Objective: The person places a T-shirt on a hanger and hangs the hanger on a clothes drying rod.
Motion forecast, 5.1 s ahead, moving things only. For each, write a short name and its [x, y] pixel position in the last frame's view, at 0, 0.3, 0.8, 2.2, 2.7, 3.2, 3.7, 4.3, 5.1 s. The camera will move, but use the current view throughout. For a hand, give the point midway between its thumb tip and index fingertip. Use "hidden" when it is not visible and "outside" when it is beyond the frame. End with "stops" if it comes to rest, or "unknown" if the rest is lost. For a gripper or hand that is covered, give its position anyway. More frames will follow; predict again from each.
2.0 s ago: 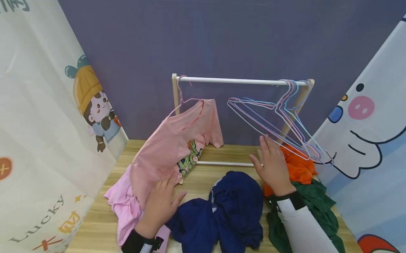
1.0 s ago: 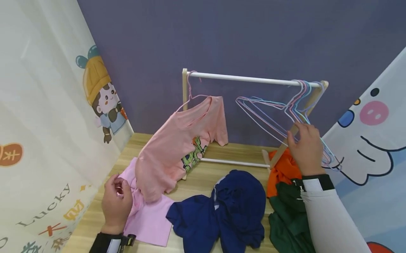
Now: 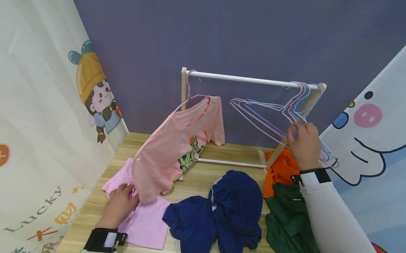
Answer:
light pink T-shirt: [143, 214] [145, 212] [145, 218] [158, 218] [170, 205] [171, 204] [166, 208] [170, 212] [185, 209]
pale lavender wire hanger: [280, 126] [280, 127] [279, 128] [258, 134] [251, 172] [244, 187] stops
left hand: [137, 191] [138, 191] [138, 198] [156, 217] [172, 206] [164, 207] [153, 198] [156, 193] unknown
right hand: [296, 127] [296, 127] [294, 128] [281, 140] [273, 176] [265, 195] [264, 196] stops

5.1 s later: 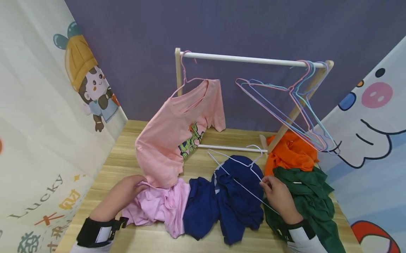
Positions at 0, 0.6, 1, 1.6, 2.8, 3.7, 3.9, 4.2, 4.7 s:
light pink T-shirt: [161, 198] [158, 193] [176, 171] [199, 175] [197, 181] [197, 183] stops
pale lavender wire hanger: [245, 176] [245, 176] [245, 175] [247, 175] [264, 164] [250, 175] [250, 176] [251, 176] [251, 179]
right hand: [264, 185] [263, 184] [264, 185] [263, 185] [291, 178] [282, 191] [283, 193] [284, 194] [285, 198]

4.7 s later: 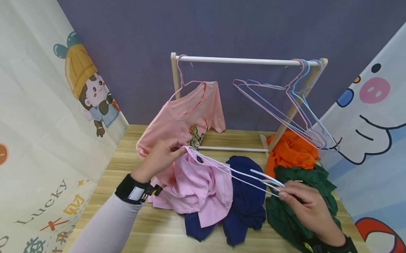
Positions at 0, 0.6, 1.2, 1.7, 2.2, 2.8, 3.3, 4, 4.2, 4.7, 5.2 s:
light pink T-shirt: [198, 185] [198, 187] [200, 187] [201, 188] [201, 188] [199, 181] [199, 181] [200, 178] [201, 176] [210, 170] [215, 171]
pale lavender wire hanger: [249, 179] [253, 180] [240, 166] [218, 167] [214, 168] [208, 153] [205, 151] [202, 147] [202, 146] [200, 143] [204, 148]
left hand: [188, 150] [193, 157] [207, 154] [215, 158] [214, 160] [205, 146] [204, 143] [199, 140] [196, 140] [197, 141] [202, 150]
right hand: [284, 197] [285, 187] [263, 169] [240, 168] [235, 168] [257, 157] [231, 180] [239, 175] [247, 170] [270, 153] [283, 146]

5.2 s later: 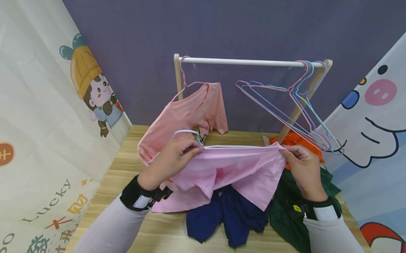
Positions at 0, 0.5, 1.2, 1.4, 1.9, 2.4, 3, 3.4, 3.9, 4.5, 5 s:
light pink T-shirt: [217, 172] [217, 171] [208, 173] [207, 174] [204, 179] [205, 177] [221, 157] [226, 160] [224, 161] [225, 165] [227, 173]
pale lavender wire hanger: [206, 150] [209, 149] [211, 151] [212, 150] [216, 153] [218, 153] [250, 122] [249, 126] [234, 132] [228, 135] [237, 148]
left hand: [204, 152] [210, 150] [210, 149] [213, 150] [216, 152] [214, 149] [188, 121] [210, 126] [204, 133] [197, 139] [202, 146]
right hand: [286, 148] [279, 145] [259, 141] [248, 145] [232, 148] [235, 154] [271, 125] [272, 129] [272, 136] [281, 145] [275, 162]

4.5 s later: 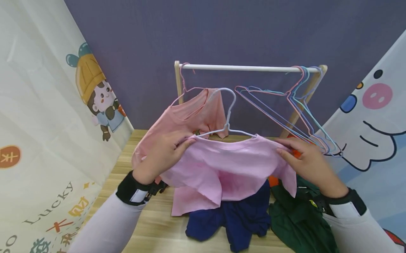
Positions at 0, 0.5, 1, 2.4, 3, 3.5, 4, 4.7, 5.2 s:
light pink T-shirt: [223, 167] [226, 175] [227, 168] [211, 155] [194, 154] [192, 155] [190, 154] [189, 150] [189, 150]
pale lavender wire hanger: [226, 138] [235, 151] [254, 142] [233, 111] [199, 100] [195, 108] [194, 111] stops
peach printed T-shirt: [180, 119] [180, 119] [180, 119] [172, 135] [166, 140] [164, 140] [162, 138] [161, 133] [163, 132]
left hand: [197, 142] [201, 149] [187, 137] [163, 121] stops
right hand: [279, 148] [273, 164] [292, 159] [242, 136] [193, 115] [184, 122] [179, 130] [226, 137] [290, 125]

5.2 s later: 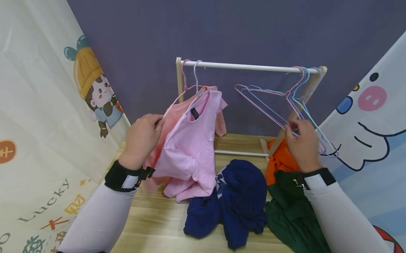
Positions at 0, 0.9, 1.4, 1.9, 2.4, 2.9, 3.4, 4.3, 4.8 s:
pink wire hanger: [284, 112] [278, 111] [278, 111] [278, 112] [278, 112] [278, 112] [278, 112] [278, 107] [277, 122]
navy blue T-shirt: [230, 204] [230, 204] [230, 204] [230, 204] [230, 204] [238, 204] [240, 204] [232, 202] [225, 193]
peach printed T-shirt: [166, 130] [166, 129] [166, 130] [153, 143] stops
left hand: [164, 120] [165, 120] [165, 121] [194, 135] [229, 192] [242, 208] [244, 198] [232, 169] [217, 157]
right hand: [290, 124] [297, 121] [294, 123] [295, 124] [294, 124] [294, 124] [294, 124] [296, 120] [301, 141]

